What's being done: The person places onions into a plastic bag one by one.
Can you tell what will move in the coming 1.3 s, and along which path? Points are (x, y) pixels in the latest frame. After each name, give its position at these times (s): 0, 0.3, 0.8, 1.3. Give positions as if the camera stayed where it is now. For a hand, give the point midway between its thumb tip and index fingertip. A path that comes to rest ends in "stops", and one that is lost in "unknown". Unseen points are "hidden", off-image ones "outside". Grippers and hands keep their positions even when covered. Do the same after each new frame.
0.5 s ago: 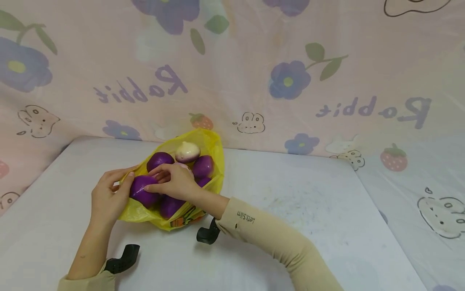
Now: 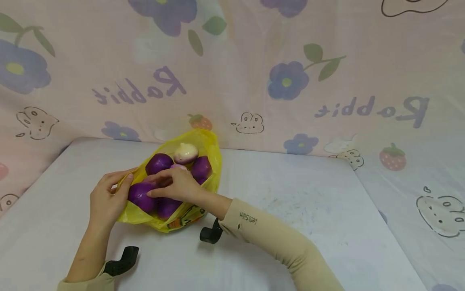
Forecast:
left hand: (132, 173) (132, 174) (133, 172) (158, 164)
right hand: (148, 188) (163, 173) (202, 154) (233, 152)

